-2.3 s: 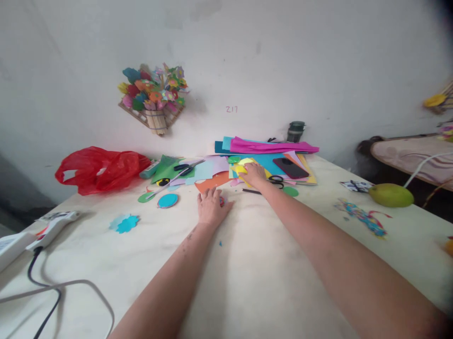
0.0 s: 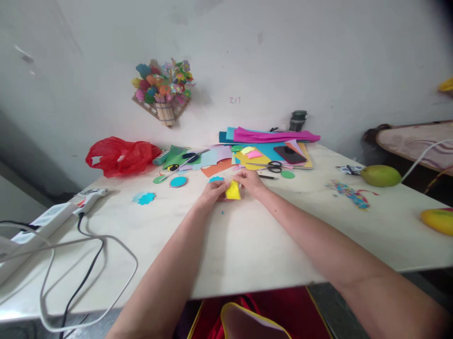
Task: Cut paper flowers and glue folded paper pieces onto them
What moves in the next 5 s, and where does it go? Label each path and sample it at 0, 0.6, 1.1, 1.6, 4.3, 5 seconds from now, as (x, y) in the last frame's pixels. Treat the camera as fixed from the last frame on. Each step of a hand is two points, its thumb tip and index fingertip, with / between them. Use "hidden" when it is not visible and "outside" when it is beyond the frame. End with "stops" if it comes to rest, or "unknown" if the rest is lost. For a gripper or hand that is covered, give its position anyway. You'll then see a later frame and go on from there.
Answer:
right hand: (230, 177)/(235, 181) (229, 183)/(231, 185) (228, 182)/(236, 185) (228, 176)/(237, 182) (239, 182)/(236, 186) (239, 184)/(237, 188)

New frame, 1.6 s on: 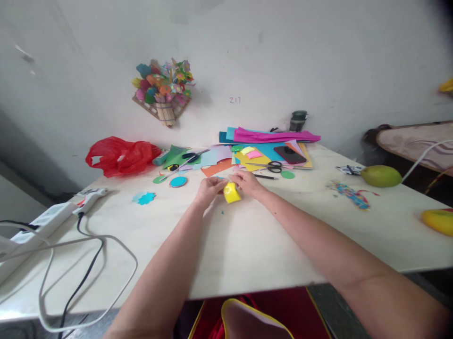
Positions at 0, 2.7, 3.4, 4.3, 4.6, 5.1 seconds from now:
small yellow paper piece: (231, 192) (235, 185) (236, 185) stops
left hand: (231, 181)/(225, 186) (233, 185)/(232, 188) (235, 186)/(233, 189) (233, 185)/(233, 189) (235, 186)/(233, 189) (235, 184)/(235, 185)
right hand: (228, 175)/(236, 182) (239, 182)/(236, 186) stops

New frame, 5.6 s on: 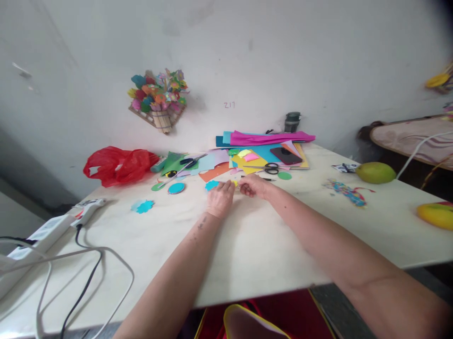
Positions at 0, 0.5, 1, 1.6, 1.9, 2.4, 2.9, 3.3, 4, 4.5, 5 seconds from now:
left hand: (230, 189)/(235, 186) (232, 187)/(236, 186) (235, 185)/(234, 187) (234, 192)/(235, 194) (232, 192)/(233, 194) (240, 188)/(234, 193) (237, 184)/(231, 194) (233, 179)/(225, 189) (228, 186)/(226, 194) (239, 200)/(231, 176) (233, 193)/(228, 184)
right hand: (238, 185)/(241, 188) (233, 181)/(242, 184) (233, 179)/(243, 184) (226, 185)/(238, 190) (227, 188)/(238, 192) (234, 190)/(238, 191) (233, 185)/(239, 189) (235, 179)/(241, 182) (237, 188)/(241, 192) stops

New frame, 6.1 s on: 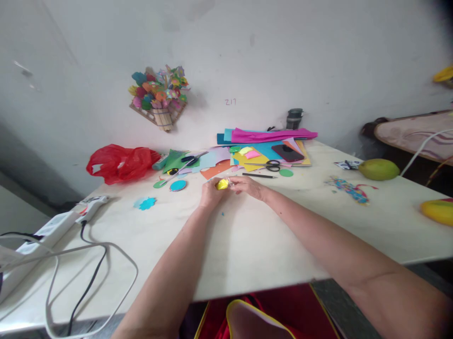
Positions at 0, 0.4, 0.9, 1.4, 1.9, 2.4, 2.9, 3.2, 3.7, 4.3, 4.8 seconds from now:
small yellow paper piece: (222, 185) (222, 185) (224, 188) (224, 188) (222, 187) (225, 188) (226, 188) (227, 187) (230, 188) (234, 190) (235, 182)
left hand: (228, 188)/(225, 183) (227, 189)/(224, 183) (230, 190)/(228, 184) (230, 190)/(226, 188) (230, 190)/(227, 186) (229, 188)/(223, 184) (227, 187)/(225, 184) (229, 188)/(225, 183) (233, 189)/(229, 186) (242, 194)/(234, 183) (236, 185)/(230, 190)
right hand: (231, 188)/(221, 184) (225, 190)/(224, 185) (224, 193)/(222, 186) (225, 190)/(222, 188) (224, 188)/(223, 186) (229, 182)/(228, 185) (227, 187)/(230, 187) (229, 182)/(229, 183) (232, 179)/(233, 184) (236, 183)/(233, 184) (241, 175)/(238, 175)

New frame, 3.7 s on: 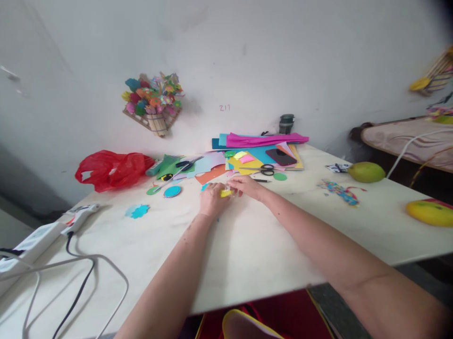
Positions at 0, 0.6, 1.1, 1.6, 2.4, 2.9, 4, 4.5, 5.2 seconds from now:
small yellow paper piece: (226, 193) (230, 195) (231, 187) (229, 183) (228, 186) (227, 186) (232, 183) stops
left hand: (229, 195)/(224, 191) (238, 199)/(230, 188) (232, 190)/(226, 195) (230, 191)/(228, 199) (226, 187)/(224, 193) (222, 188)/(222, 193) unknown
right hand: (227, 184)/(229, 190) (232, 188)/(229, 189) (237, 180)/(234, 180) (236, 183)/(232, 179) (231, 187)/(231, 185) (233, 187)/(229, 184) (239, 183)/(240, 182) (244, 171)/(247, 174) (239, 162)/(246, 160)

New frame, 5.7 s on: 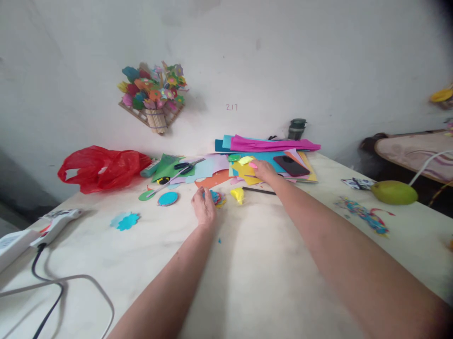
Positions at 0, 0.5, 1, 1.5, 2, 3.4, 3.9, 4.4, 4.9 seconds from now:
small pink paper piece: (253, 166) (236, 180) (233, 200) (237, 206) (236, 208) (239, 216) (240, 218) (239, 217) (242, 222)
left hand: (205, 189)/(206, 188) (217, 187)/(217, 183) (231, 197)/(228, 202) (235, 201)/(230, 202) (236, 204)/(231, 206) (238, 209)/(236, 210) (239, 210)/(237, 210) (237, 208)/(233, 209) (240, 212)/(232, 219)
right hand: (251, 170)/(250, 164) (234, 181)/(233, 173) (232, 192)/(236, 196) (236, 191)/(241, 200) (234, 199)/(234, 200) (236, 206)/(240, 208) (235, 206)/(242, 208) (237, 205)/(237, 208) (238, 208)/(239, 211)

